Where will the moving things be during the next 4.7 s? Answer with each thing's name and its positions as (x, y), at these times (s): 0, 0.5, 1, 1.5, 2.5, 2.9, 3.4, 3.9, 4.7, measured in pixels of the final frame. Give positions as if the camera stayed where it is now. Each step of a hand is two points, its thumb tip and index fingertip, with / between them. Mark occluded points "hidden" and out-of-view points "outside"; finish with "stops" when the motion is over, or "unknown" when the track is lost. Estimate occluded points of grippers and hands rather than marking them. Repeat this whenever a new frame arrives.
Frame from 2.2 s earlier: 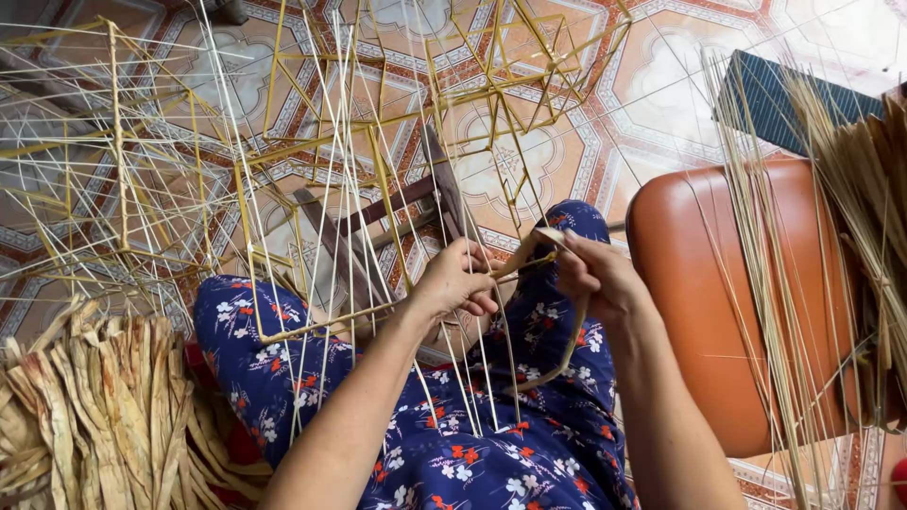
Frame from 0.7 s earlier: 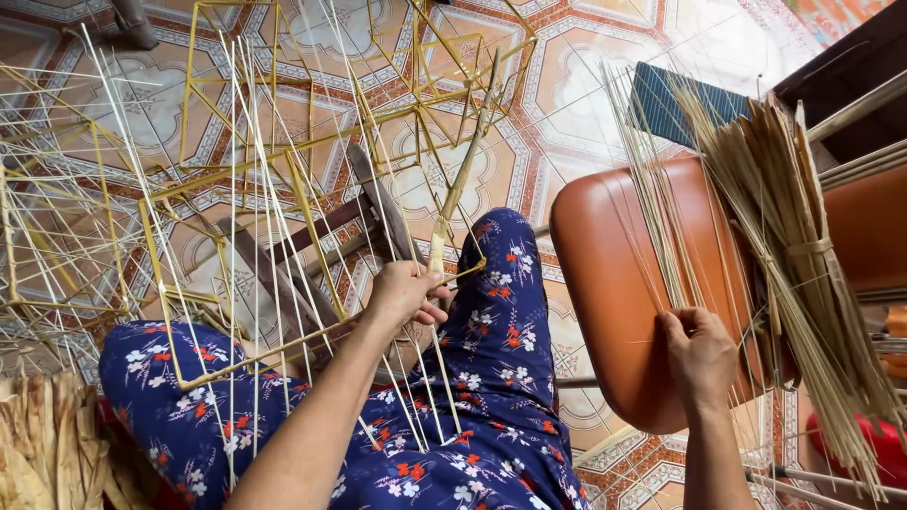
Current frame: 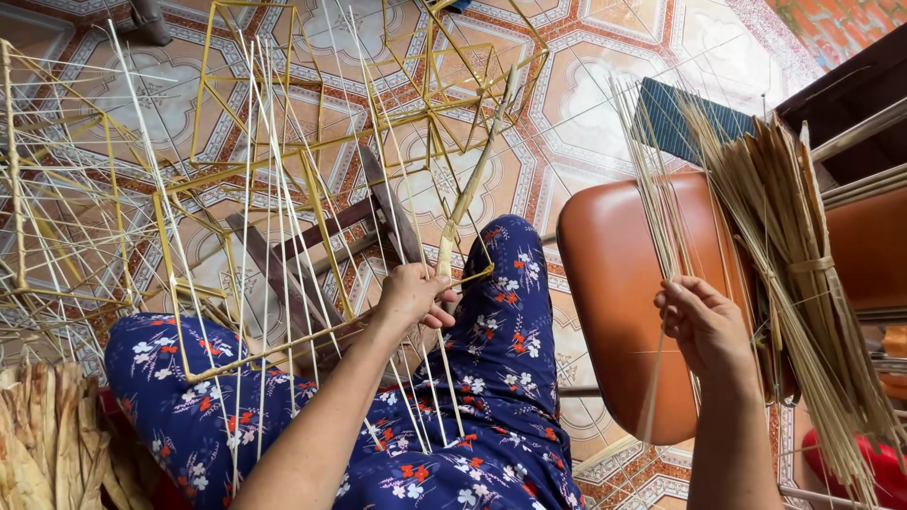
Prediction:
yellow wire basket frame with thin ribs: (319, 234) (323, 234) (336, 224) stops
thin pale stick: (663, 326) (593, 305) (532, 318) (443, 311) (464, 263) (431, 304) (403, 338) (393, 348) (388, 375)
thin pale stick: hidden (587, 319) (526, 325) (458, 291) (565, 90) (589, 78) (687, 71) hidden hidden
left hand: (444, 276)/(445, 284) (442, 278)/(420, 251) (522, 362)/(531, 361) (421, 343)/(446, 353) (456, 278)/(467, 273) (443, 275)/(448, 274) (395, 295)/(397, 299) (368, 288)/(375, 292) (384, 275)/(395, 277)
right hand: (677, 286)/(670, 283) (619, 250)/(613, 250) (547, 274)/(544, 268) (521, 248)/(507, 233) (554, 112)/(528, 108) (565, 107)/(556, 105) (691, 75)/(677, 86) (712, 160)/(723, 138) (401, 262)/(394, 246)

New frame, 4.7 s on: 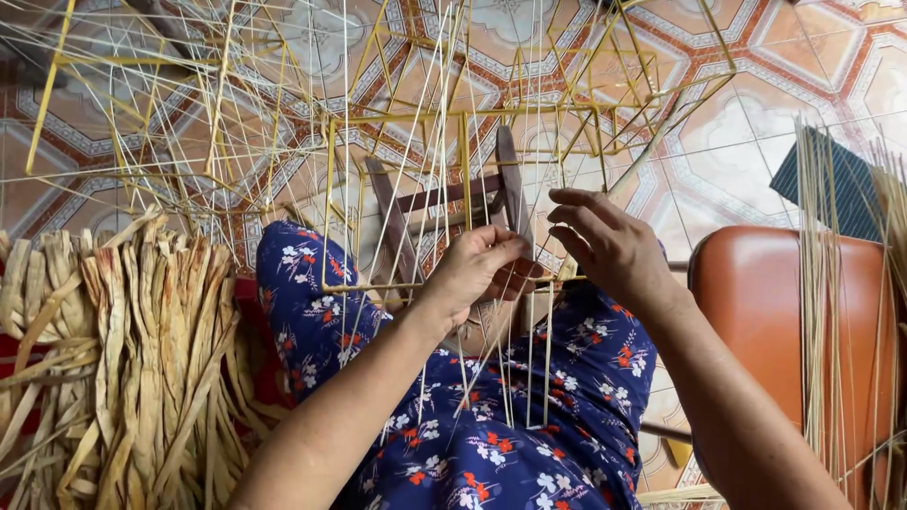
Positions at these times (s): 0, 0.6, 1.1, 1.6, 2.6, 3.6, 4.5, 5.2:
yellow wire basket frame with thin ribs: (465, 191) (465, 191) (465, 191) (465, 191) (465, 191) (450, 189) stops
flat dried fibre strip: (624, 181) (624, 181) (624, 181) (624, 181) (624, 181) (605, 185) (626, 164) (612, 171)
thin pale stick: (496, 333) (494, 318) (519, 271) (526, 270) (717, 205) (780, 189) (594, 211) (565, 245)
left hand: (522, 242)/(529, 247) (514, 234)/(529, 235) (533, 241)/(544, 249) (543, 242)/(551, 253) (537, 258)/(542, 246) (546, 257)/(542, 263) stops
right hand: (554, 233)/(556, 216) (532, 257)/(525, 227) (566, 228)/(548, 216) (570, 217)/(549, 215) (789, 167)/(767, 164) (852, 155)/(834, 149) (583, 175)/(581, 185) (565, 204)/(567, 207)

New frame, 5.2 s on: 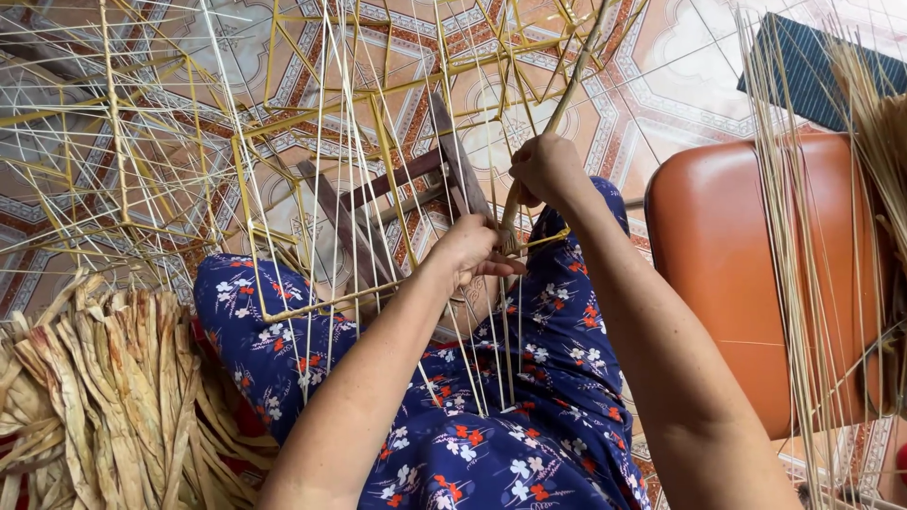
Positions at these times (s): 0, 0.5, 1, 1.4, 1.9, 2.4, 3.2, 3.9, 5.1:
flat dried fibre strip: (557, 120) (549, 130) (530, 130) (530, 120) (525, 124) (552, 261) (637, 259) (472, 173) (509, 125)
thin pale stick: (524, 213) (526, 244) (522, 257) (519, 257) (516, 261) hidden hidden hidden hidden
left hand: (504, 231)/(508, 232) (503, 236)/(512, 233) (507, 234)/(507, 233) (507, 231)/(508, 232) (503, 235)/(512, 232) (514, 227)/(520, 240) (510, 249)/(508, 223) (521, 238)/(516, 252) (516, 233)/(514, 238)
right hand: (513, 170)/(517, 173) (514, 191)/(514, 191) (518, 196)/(517, 189) (525, 192)/(522, 184) (523, 261)/(526, 222) (547, 254)/(542, 261) (600, 204)/(562, 208) (727, 232)/(721, 233) (894, 263)/(886, 269)

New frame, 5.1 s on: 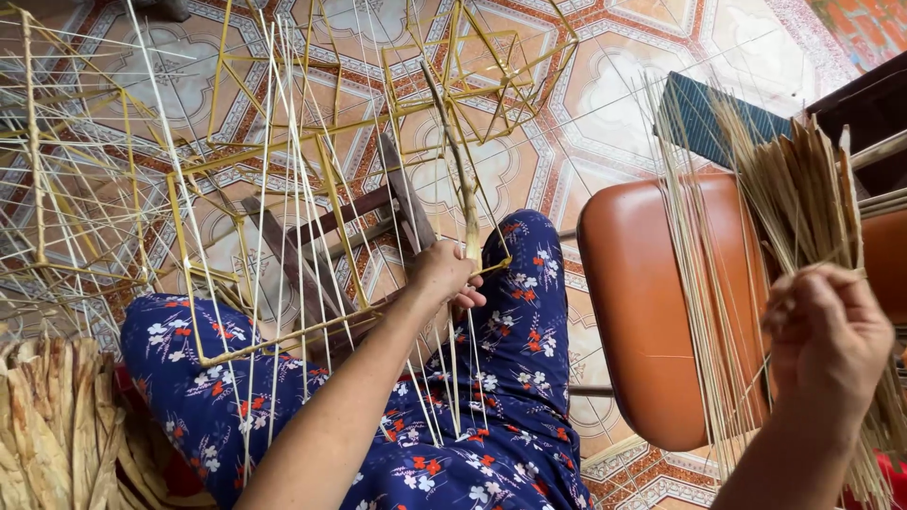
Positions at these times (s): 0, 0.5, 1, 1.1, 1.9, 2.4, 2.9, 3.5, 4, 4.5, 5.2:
yellow wire basket frame with thin ribs: (335, 220) (339, 217) (337, 216) (340, 215) (319, 210) (314, 211) (320, 214) (330, 212) (328, 212) (329, 214) (325, 220)
flat dried fibre strip: (461, 163) (462, 163) (459, 163) (463, 159) (443, 147) (438, 142) (445, 161) (525, 274) (558, 285) (557, 221) (516, 202)
thin pale stick: (777, 305) (596, 160) (484, 222) (485, 224) (475, 240) (469, 250) (473, 264) hidden hidden hidden hidden
left hand: (473, 262)/(472, 267) (475, 258)/(473, 266) (468, 258)/(473, 258) (466, 258)/(473, 258) (463, 236)/(465, 242) (458, 245)/(457, 243) (462, 251)/(474, 249) (453, 227)/(458, 218) (480, 238)/(474, 219) (490, 256)/(480, 236) (478, 234)/(475, 241)
right hand: (800, 284)/(794, 290) (610, 119)/(610, 119) (476, 190)/(479, 194) (474, 199)/(478, 203) (468, 197)/(473, 202) (507, 231)/(501, 239) (466, 263)/(458, 254) (521, 260)/(527, 280) (554, 274)/(556, 290) (554, 195)/(545, 216) (616, 236)/(596, 229)

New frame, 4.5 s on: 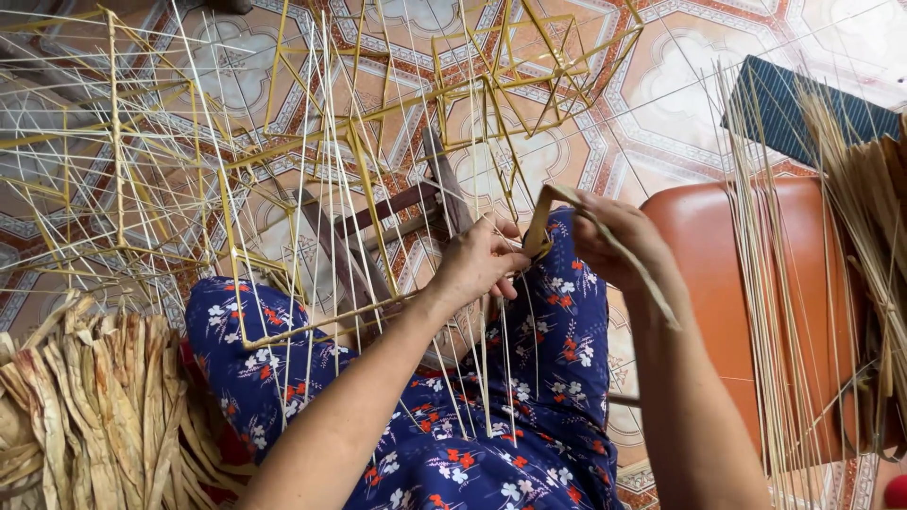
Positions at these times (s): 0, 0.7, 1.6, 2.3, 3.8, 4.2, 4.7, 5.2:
flat dried fibre strip: (595, 224) (553, 204) (530, 177) (518, 207) (500, 154) (504, 162) (511, 176) (506, 179)
thin pale stick: hidden hidden hidden hidden hidden hidden (803, 296) (839, 278)
left hand: (524, 258)/(514, 237) (512, 235)/(509, 242) (510, 236)/(502, 242) (516, 246)/(510, 253) (517, 243)/(517, 251) (518, 249)/(514, 264) (517, 270)/(512, 287) (515, 269)/(511, 275)
right hand: (592, 197)/(582, 219) (657, 242)/(636, 235) (517, 288)/(509, 290) (508, 271)/(512, 241) (599, 188)/(570, 196) (757, 313)/(772, 316) (782, 300)/(789, 302) (851, 278)/(847, 265)

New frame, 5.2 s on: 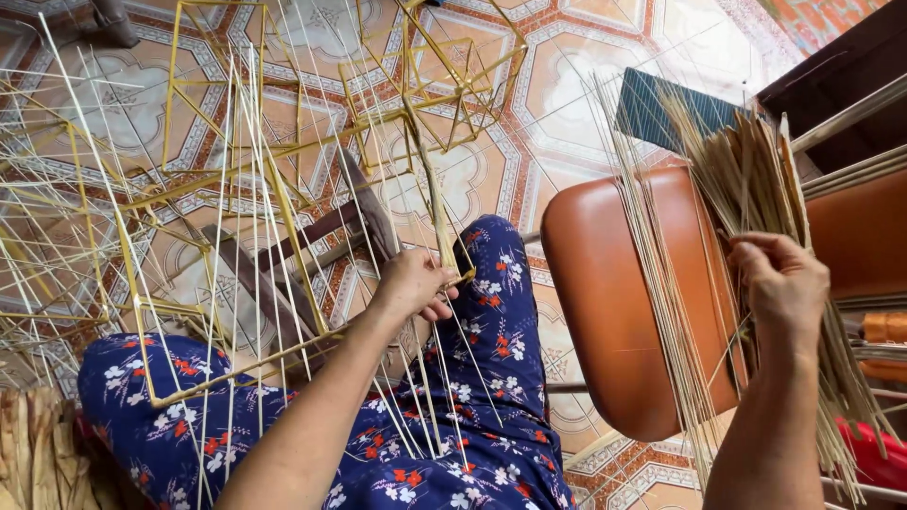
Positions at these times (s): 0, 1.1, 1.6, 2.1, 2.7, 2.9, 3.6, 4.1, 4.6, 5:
flat dried fibre strip: (431, 184) (433, 180) (429, 183) (431, 185) (426, 187) (422, 187) (422, 179) (440, 293) (506, 299) (526, 267)
thin pale stick: (734, 248) (587, 127) (584, 103) (463, 161) (454, 227) (452, 234) (447, 283) hidden hidden hidden
left hand: (450, 273)/(448, 279) (453, 264)/(448, 271) (451, 261)/(450, 264) (449, 261)/(449, 263) (449, 261)/(449, 260) (447, 260)/(450, 262) (436, 261)/(439, 258) (444, 268)/(454, 267) (459, 265)/(463, 269) (472, 280)/(456, 262)
right hand: (743, 248)/(739, 236) (627, 70)/(620, 74) (652, 30)/(646, 16) (457, 129)/(459, 130) (433, 191)/(439, 192) (431, 198)/(440, 201) (452, 296)/(452, 265) (434, 288)/(427, 282) (506, 289)/(504, 305) (498, 227)/(483, 243)

